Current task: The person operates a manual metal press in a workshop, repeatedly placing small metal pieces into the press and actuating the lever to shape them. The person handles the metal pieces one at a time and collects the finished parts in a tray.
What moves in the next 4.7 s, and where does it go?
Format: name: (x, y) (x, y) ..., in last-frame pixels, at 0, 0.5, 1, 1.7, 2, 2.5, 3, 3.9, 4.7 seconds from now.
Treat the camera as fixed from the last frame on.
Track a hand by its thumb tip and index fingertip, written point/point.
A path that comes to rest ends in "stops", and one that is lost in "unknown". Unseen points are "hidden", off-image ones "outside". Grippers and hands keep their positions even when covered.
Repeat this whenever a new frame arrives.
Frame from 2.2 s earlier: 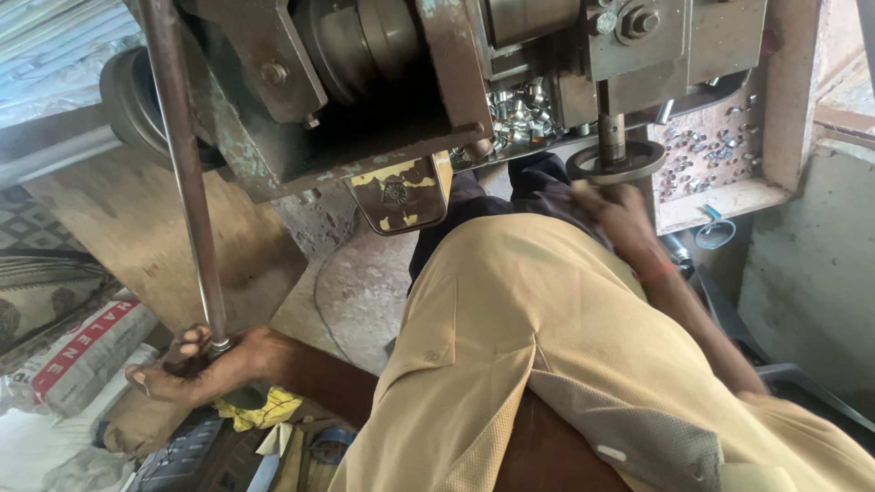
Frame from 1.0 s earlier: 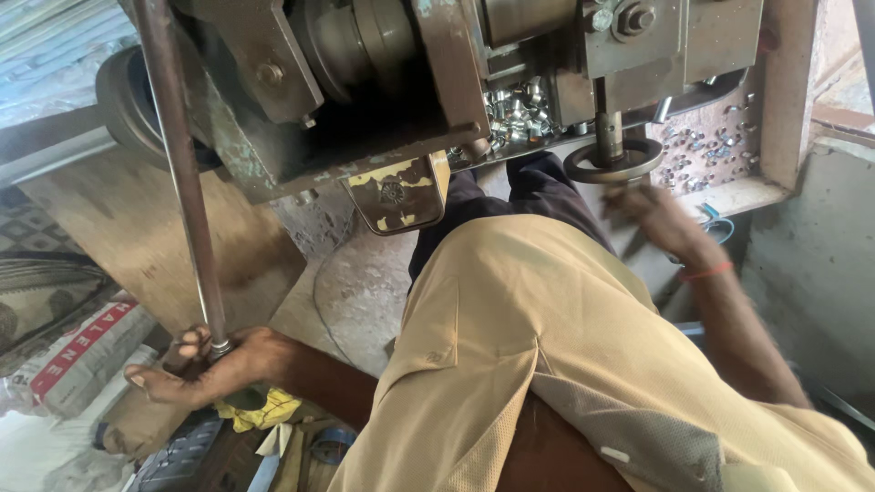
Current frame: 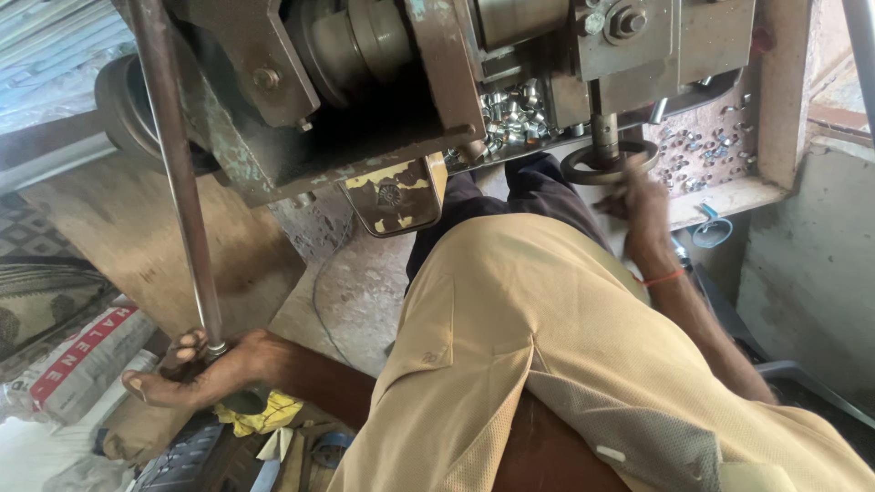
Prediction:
right hand: (628, 159)/(606, 182) (692, 132)/(633, 157) (632, 159)/(615, 165) (598, 183)/(584, 183) (586, 183)/(578, 180) (690, 132)/(629, 145) (572, 175)/(571, 168) (613, 179)/(600, 175) (690, 128)/(633, 153)

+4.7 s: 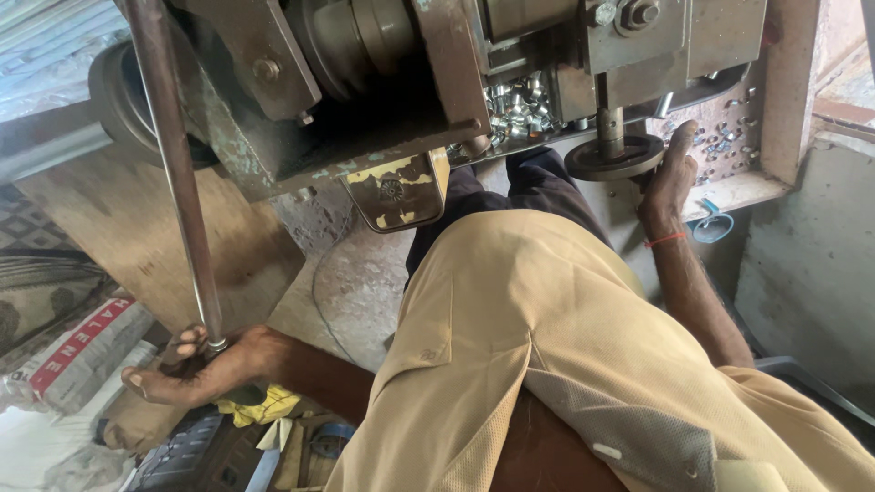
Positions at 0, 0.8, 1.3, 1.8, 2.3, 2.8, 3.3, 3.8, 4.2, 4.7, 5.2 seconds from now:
left hand: (139, 389)/(121, 359) (138, 379)/(125, 351) (134, 382)/(124, 358) (133, 380)/(124, 360) (137, 387)/(123, 356) (134, 382)/(116, 362) (138, 383)/(128, 358) (130, 382)/(121, 358) (134, 383)/(119, 359) (135, 383)/(125, 361) (149, 388)/(138, 363)
right hand: (695, 123)/(637, 147) (583, 202)/(574, 195) (613, 174)/(596, 169) (681, 147)/(633, 157) (683, 148)/(632, 171) (616, 177)/(605, 177) (577, 186)/(572, 184) (597, 168)/(591, 179) (690, 130)/(631, 144) (562, 176)/(572, 188) (587, 166)/(581, 164)

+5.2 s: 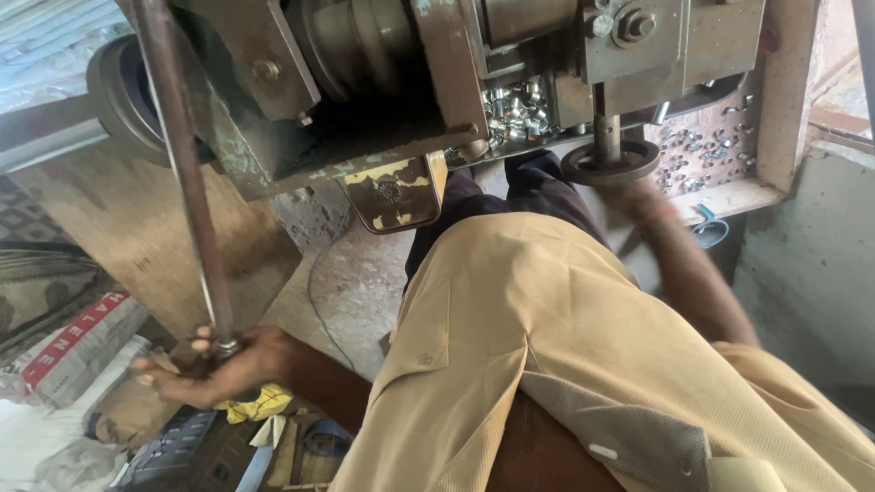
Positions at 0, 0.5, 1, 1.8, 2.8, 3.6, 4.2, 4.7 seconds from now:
left hand: (142, 383)/(132, 359) (128, 378)/(121, 353) (130, 377)/(123, 358) (130, 376)/(117, 355) (130, 381)/(126, 358) (136, 379)/(122, 355) (132, 381)/(115, 352) (124, 375)/(117, 351)
right hand: (585, 170)/(578, 168) (625, 160)/(618, 151) (693, 146)/(635, 158) (640, 163)/(621, 159) (591, 181)/(586, 180) (687, 146)/(635, 169) (601, 202)/(586, 188) (584, 193)/(573, 196)

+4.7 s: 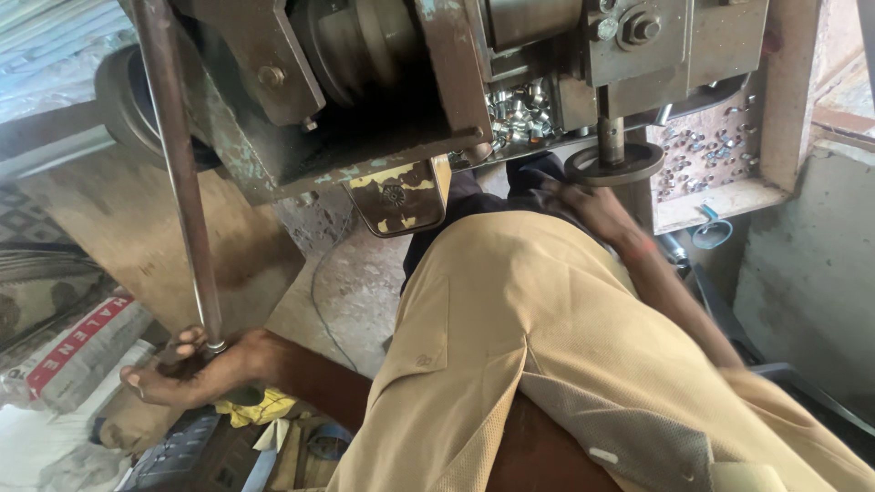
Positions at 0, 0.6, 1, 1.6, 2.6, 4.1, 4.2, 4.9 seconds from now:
left hand: (130, 380)/(122, 356) (130, 384)/(118, 359) (132, 380)/(126, 357) (135, 382)/(117, 358) (130, 381)/(120, 359) (150, 379)/(139, 351) (137, 384)/(124, 360) (130, 383)/(119, 360)
right hand: (587, 195)/(576, 198) (687, 151)/(632, 171) (699, 137)/(637, 156) (635, 176)/(619, 169) (581, 182)/(578, 195) (591, 166)/(578, 157) (586, 176)/(572, 169) (661, 156)/(623, 171)

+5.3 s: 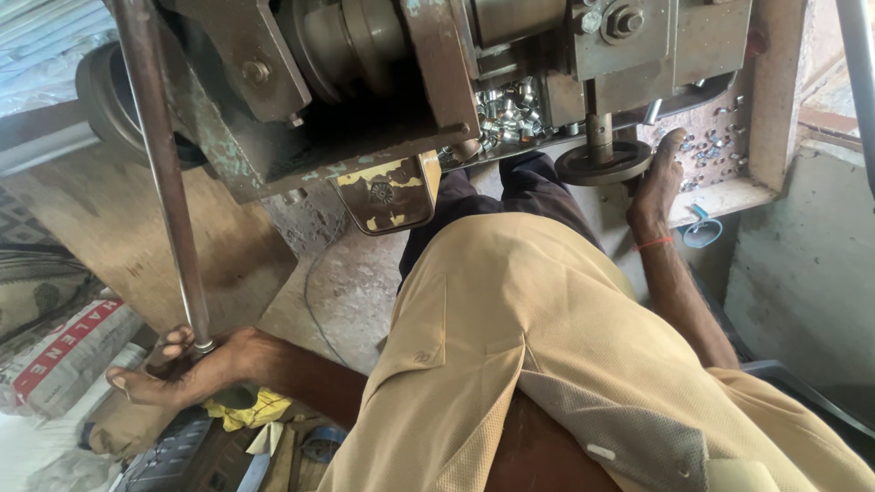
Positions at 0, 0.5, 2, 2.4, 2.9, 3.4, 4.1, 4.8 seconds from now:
right hand: (686, 136)/(629, 157) (626, 163)/(614, 160) (676, 132)/(621, 148) (555, 183)/(558, 189) (568, 186)/(566, 180) (612, 175)/(596, 167) (680, 136)/(625, 150) (632, 163)/(618, 166)

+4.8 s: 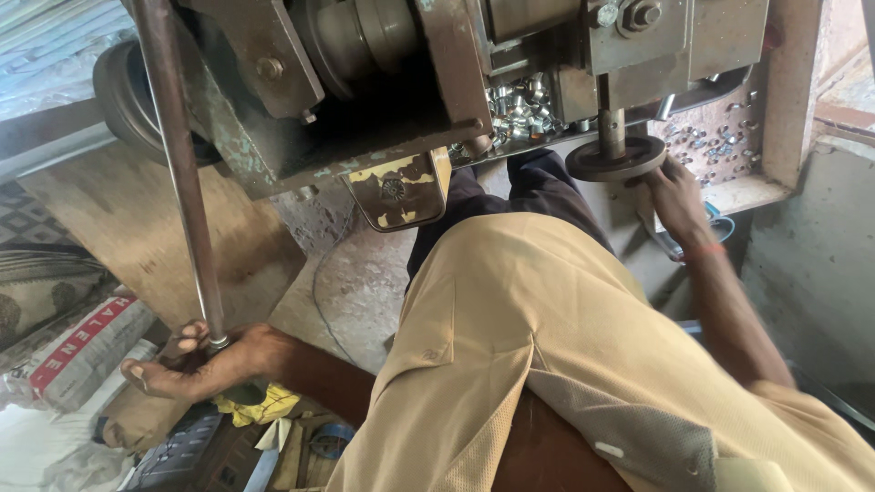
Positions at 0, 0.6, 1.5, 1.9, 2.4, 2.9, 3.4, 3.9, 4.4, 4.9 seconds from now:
left hand: (141, 377)/(120, 355) (134, 379)/(120, 354) (139, 377)/(125, 353) (143, 376)/(125, 352) (190, 355)/(147, 371) (135, 374)/(120, 353) (145, 375)/(125, 351) (142, 377)/(127, 350) (146, 375)/(125, 351) (134, 378)/(123, 355)
right hand: (644, 160)/(629, 163) (579, 183)/(573, 190) (696, 126)/(639, 145) (574, 171)/(574, 181) (583, 188)/(573, 177) (622, 177)/(607, 168) (693, 140)/(642, 150) (668, 153)/(629, 174) (618, 184)/(600, 182) (569, 180)/(573, 192)

